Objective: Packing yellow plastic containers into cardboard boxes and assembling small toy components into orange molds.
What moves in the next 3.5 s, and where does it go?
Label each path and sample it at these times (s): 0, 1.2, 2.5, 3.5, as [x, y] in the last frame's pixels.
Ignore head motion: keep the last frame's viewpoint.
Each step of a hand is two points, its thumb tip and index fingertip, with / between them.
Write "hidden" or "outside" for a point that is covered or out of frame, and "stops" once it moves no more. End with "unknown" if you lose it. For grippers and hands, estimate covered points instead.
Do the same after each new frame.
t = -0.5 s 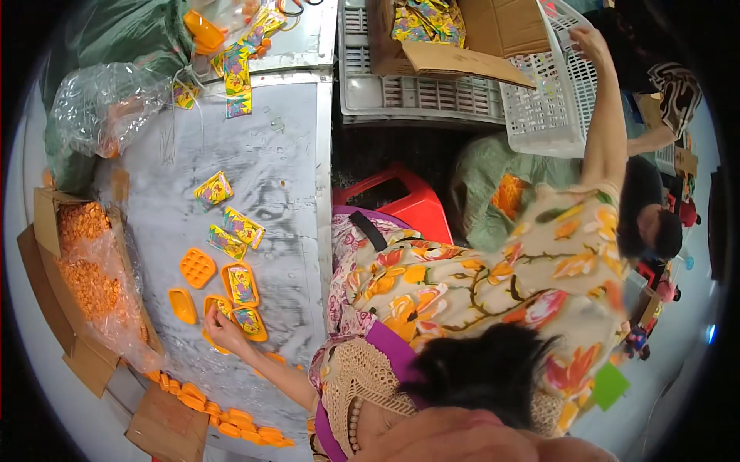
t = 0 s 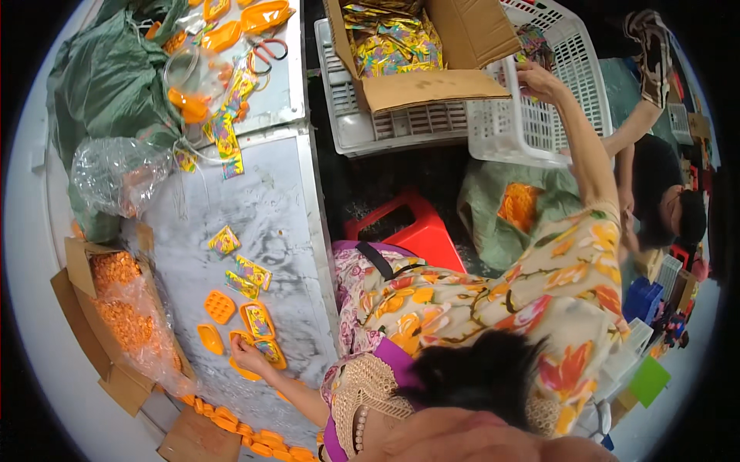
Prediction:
bunch of pink and blue candy packets: [533, 49] [519, 54] [285, 164] [282, 253]
left hand: [241, 341]/[236, 336] [240, 377]/[237, 375] [276, 264]/[266, 260] [235, 314]/[237, 316]
right hand: [510, 73]/[503, 72] [483, 68]/[481, 39] [289, 166]/[274, 161] [278, 249]/[265, 245]

